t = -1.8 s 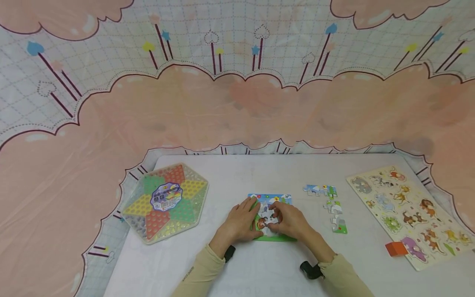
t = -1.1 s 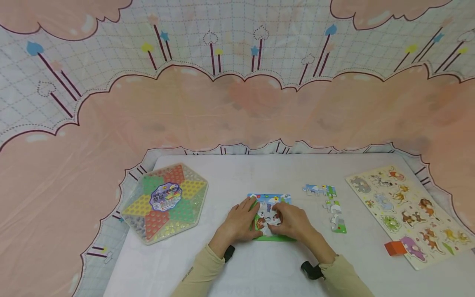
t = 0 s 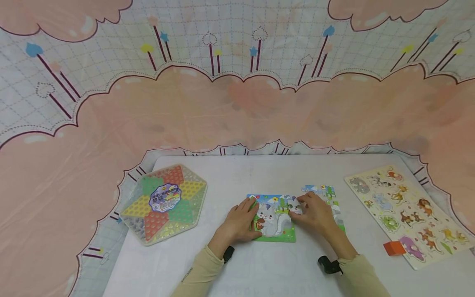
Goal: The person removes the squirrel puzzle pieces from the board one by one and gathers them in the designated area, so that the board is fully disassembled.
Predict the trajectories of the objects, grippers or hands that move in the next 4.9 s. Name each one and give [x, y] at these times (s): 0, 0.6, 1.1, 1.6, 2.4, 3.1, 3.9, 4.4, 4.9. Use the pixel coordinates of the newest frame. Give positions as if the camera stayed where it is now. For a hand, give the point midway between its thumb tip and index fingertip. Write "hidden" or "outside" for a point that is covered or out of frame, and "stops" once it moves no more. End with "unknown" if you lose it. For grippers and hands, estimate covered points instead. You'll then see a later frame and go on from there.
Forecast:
squirrel face puzzle piece: [295, 205] [308, 203] [312, 202] stops
right hand: [289, 207] [302, 206] [306, 206] [307, 207] [307, 205] [271, 224] [266, 232] stops

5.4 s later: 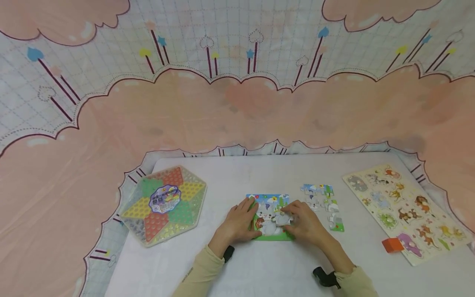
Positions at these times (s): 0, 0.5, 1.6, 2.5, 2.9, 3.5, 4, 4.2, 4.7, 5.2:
squirrel body puzzle piece: [281, 219] [307, 220] [316, 222] stops
right hand: [277, 221] [303, 220] [312, 223] [307, 217] [276, 215] [256, 210] [254, 210] [254, 209] [254, 207] [256, 205]

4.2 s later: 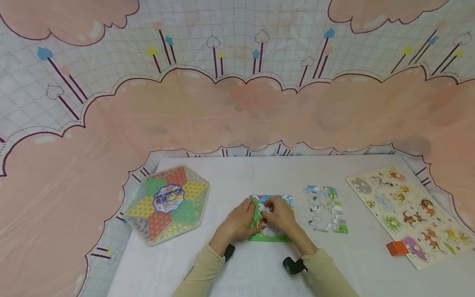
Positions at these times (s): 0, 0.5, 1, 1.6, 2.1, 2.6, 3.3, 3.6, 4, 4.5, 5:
treetop and sky corner puzzle piece: [258, 202] [258, 203] [259, 201] [267, 196] [285, 189] [297, 188] stops
right hand: [258, 210] [257, 207] [259, 205] [267, 200] [285, 194] [297, 191] [300, 194] [300, 193] [300, 194] [300, 193] [291, 194]

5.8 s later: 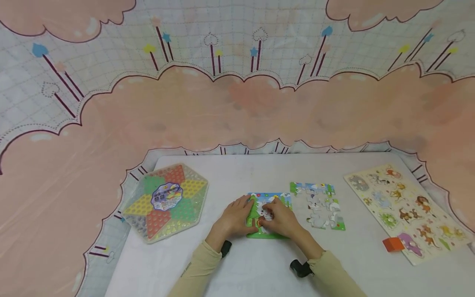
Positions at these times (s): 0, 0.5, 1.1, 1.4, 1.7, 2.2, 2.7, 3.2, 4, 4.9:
squirrel cheek and foliage puzzle piece: [258, 212] [258, 211] [259, 208] [276, 201] [291, 198] [300, 197] stops
right hand: [256, 215] [255, 214] [261, 209] [273, 205] [287, 200] [297, 201] [296, 203] [296, 203] [269, 217] [252, 226]

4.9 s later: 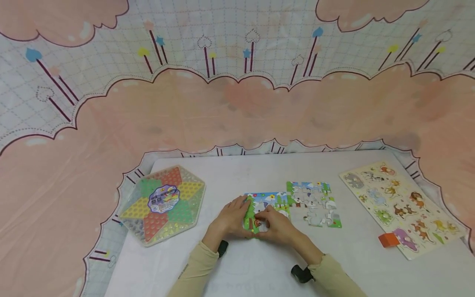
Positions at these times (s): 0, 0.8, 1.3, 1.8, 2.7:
acorn and trunk puzzle piece: [255, 224] [256, 223] [262, 218] [271, 215] hidden
right hand: [250, 226] [250, 226] [257, 221] [265, 217] unknown

